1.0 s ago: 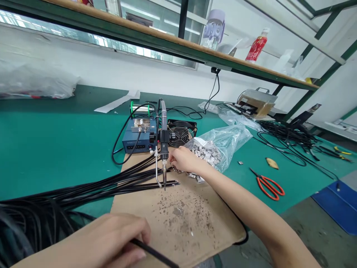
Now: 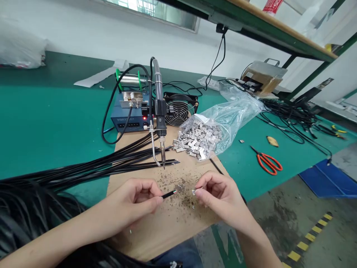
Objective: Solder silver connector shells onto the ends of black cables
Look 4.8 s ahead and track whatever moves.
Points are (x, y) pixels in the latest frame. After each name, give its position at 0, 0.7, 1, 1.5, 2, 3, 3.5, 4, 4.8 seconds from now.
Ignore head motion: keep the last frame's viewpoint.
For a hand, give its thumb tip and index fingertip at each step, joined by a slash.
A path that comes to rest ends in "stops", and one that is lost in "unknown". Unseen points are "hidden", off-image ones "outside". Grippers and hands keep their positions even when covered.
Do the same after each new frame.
black cable: (166, 196) (164, 198) (164, 197) (163, 191) (145, 180) (142, 176) stops
silver connector shell: (194, 192) (175, 195) (173, 196) (173, 195) (192, 185) (167, 168) stops
left hand: (170, 204)/(155, 207) (168, 201)/(155, 212) (166, 201)/(152, 214) (166, 197)/(151, 207) (155, 181)/(146, 193) (158, 171)/(154, 180) stops
right hand: (192, 190)/(197, 191) (168, 199)/(176, 199) (167, 196)/(177, 203) (172, 195)/(179, 201) (185, 188)/(190, 189) (164, 173)/(167, 167) (164, 174)/(167, 167) (163, 172)/(167, 167) (164, 169)/(167, 166)

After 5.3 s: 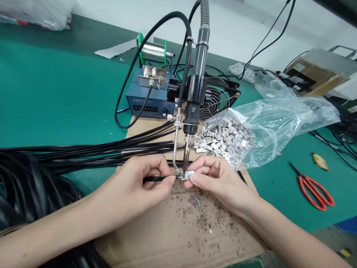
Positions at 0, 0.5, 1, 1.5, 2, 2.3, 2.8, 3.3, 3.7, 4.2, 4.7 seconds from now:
right hand: (186, 178)/(190, 172) (184, 178)/(189, 173) (187, 179)/(190, 173) (184, 178)/(189, 173) (180, 186)/(187, 174) (180, 187)/(187, 175) (182, 181)/(188, 174) (183, 177)/(188, 173) (182, 183)/(188, 173) (183, 190)/(186, 183) (184, 186)/(188, 183)

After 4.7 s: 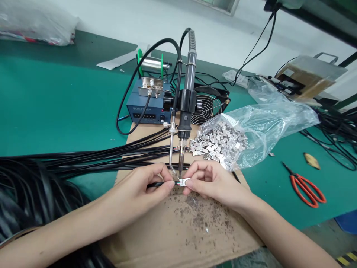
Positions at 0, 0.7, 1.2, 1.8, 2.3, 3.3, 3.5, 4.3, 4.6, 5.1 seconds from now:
black cable: (157, 184) (158, 192) (158, 222) (155, 223) (155, 222) (152, 223) (150, 223) (153, 214) (153, 190) (153, 180)
silver connector shell: (185, 182) (187, 188) (194, 220) (194, 219) (192, 218) (187, 218) (185, 216) (189, 212) (183, 190) (182, 177)
left hand: (176, 181)/(170, 190) (180, 188)/(172, 199) (182, 218)/(172, 236) (179, 220)/(169, 237) (178, 218)/(170, 236) (177, 215)/(172, 234) (177, 212)/(175, 234) (179, 211)/(173, 226) (176, 188)/(165, 199) (172, 176)/(164, 187)
right hand: (180, 186)/(184, 184) (192, 181)/(190, 177) (189, 226)/(182, 221) (180, 228)/(183, 221) (175, 238)/(185, 218) (176, 240)/(191, 224) (173, 233)/(189, 226) (193, 212)/(188, 208) (179, 195)/(185, 189) (177, 186)/(182, 176)

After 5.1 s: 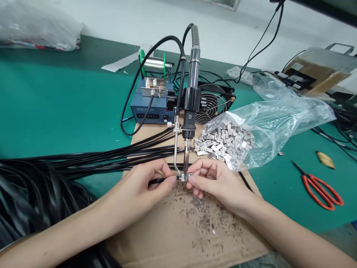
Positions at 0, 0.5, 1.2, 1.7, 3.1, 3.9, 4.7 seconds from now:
right hand: (182, 186)/(187, 177) (184, 178)/(188, 176) (187, 179)/(189, 177) (185, 180)/(189, 177) (186, 181)/(188, 177) (185, 182)/(189, 178) (184, 188)/(189, 178)

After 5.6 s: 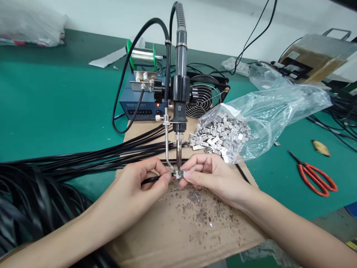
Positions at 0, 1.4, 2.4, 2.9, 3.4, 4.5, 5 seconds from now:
black cable: (152, 179) (151, 182) (159, 214) (139, 225) (115, 238) stops
silver connector shell: (182, 174) (181, 178) (194, 204) hidden hidden hidden hidden
silver connector shell: hidden hidden hidden hidden (189, 139) (245, 187) (241, 201)
left hand: (170, 178)/(168, 187) (171, 180)/(168, 190) (186, 208)/(169, 228) unknown
right hand: (176, 183)/(182, 172) (178, 182)/(181, 177) (198, 213)/(196, 205) (206, 145)/(200, 149) (193, 141)/(193, 149) (248, 184)/(248, 196) (243, 196)/(241, 206)

